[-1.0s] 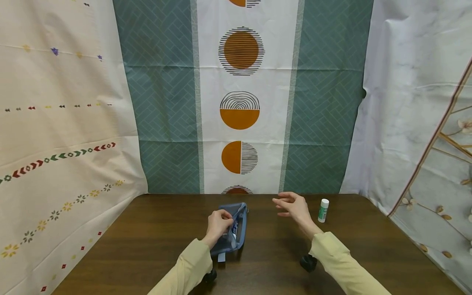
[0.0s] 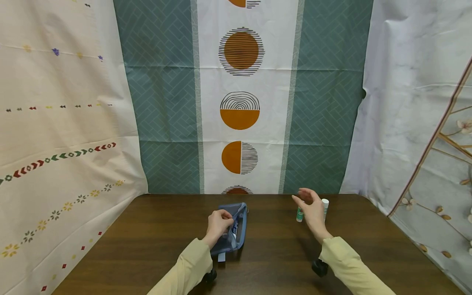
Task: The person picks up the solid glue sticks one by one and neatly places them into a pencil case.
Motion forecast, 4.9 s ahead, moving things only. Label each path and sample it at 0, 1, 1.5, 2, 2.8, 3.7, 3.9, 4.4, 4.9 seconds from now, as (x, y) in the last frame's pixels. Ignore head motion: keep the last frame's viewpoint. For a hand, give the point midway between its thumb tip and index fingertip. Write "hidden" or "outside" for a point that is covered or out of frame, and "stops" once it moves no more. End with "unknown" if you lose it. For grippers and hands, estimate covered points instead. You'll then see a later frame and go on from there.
right hand: (295, 193) (301, 196) (301, 199) (301, 202) (301, 204) (300, 207) (299, 207) (298, 205) (295, 204)

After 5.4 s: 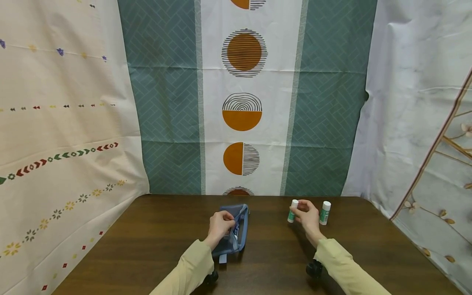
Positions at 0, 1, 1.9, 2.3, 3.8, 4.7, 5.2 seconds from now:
small green and white glue stick: (293, 211) (287, 213) (281, 211) (277, 212) (267, 212) (259, 214) (256, 215)
right hand: (293, 206) (287, 207) (281, 205) (277, 206) (267, 206) (259, 207) (255, 208)

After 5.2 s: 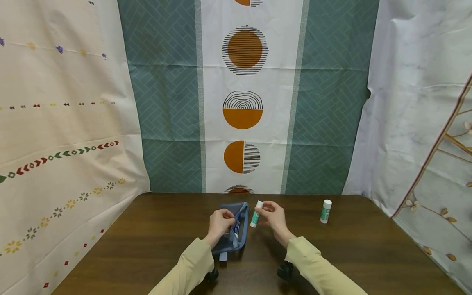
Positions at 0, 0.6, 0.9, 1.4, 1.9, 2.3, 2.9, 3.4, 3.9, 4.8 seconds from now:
small green and white glue stick: (257, 214) (253, 216) (251, 218) (248, 223) (246, 225) (244, 226) (242, 227) stops
right hand: (256, 207) (252, 209) (250, 212) (247, 216) (244, 219) (242, 219) (240, 221) (240, 222) (244, 219) (254, 214)

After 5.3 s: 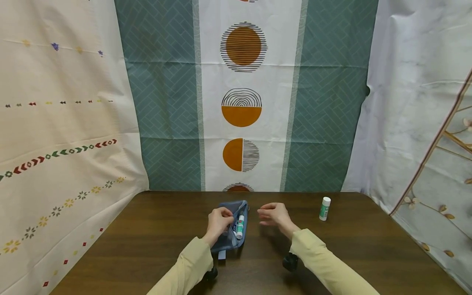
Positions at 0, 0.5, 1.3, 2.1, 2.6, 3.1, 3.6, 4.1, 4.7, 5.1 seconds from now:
right hand: (258, 210) (262, 210) (272, 208) (289, 204) (300, 203) (313, 197) (328, 195) (330, 196) (326, 201) (324, 204)

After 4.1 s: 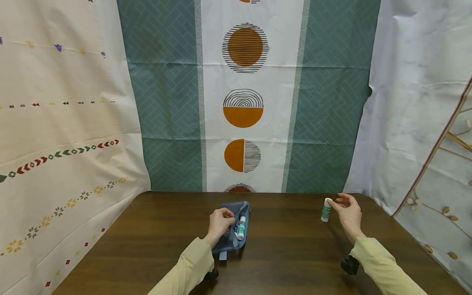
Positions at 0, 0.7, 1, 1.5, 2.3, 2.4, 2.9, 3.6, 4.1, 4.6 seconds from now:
large green and white glue stick: (326, 210) (327, 210) (326, 210) (326, 210) (326, 211) (325, 211) (320, 209) (310, 209) (305, 210) (300, 213)
right hand: (332, 197) (328, 202) (326, 205) (326, 204) (327, 207) (326, 206) (321, 204) (311, 203) (306, 203) (301, 205)

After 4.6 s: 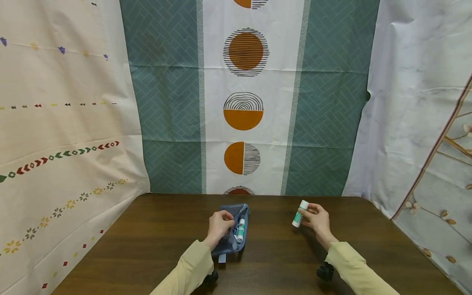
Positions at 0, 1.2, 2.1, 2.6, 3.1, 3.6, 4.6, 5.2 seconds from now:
large green and white glue stick: (300, 214) (285, 217) (271, 220) (265, 222) (259, 222) (257, 223) (249, 226) (247, 228)
right hand: (301, 208) (285, 211) (271, 213) (264, 216) (259, 217) (256, 217) (248, 222) (245, 224)

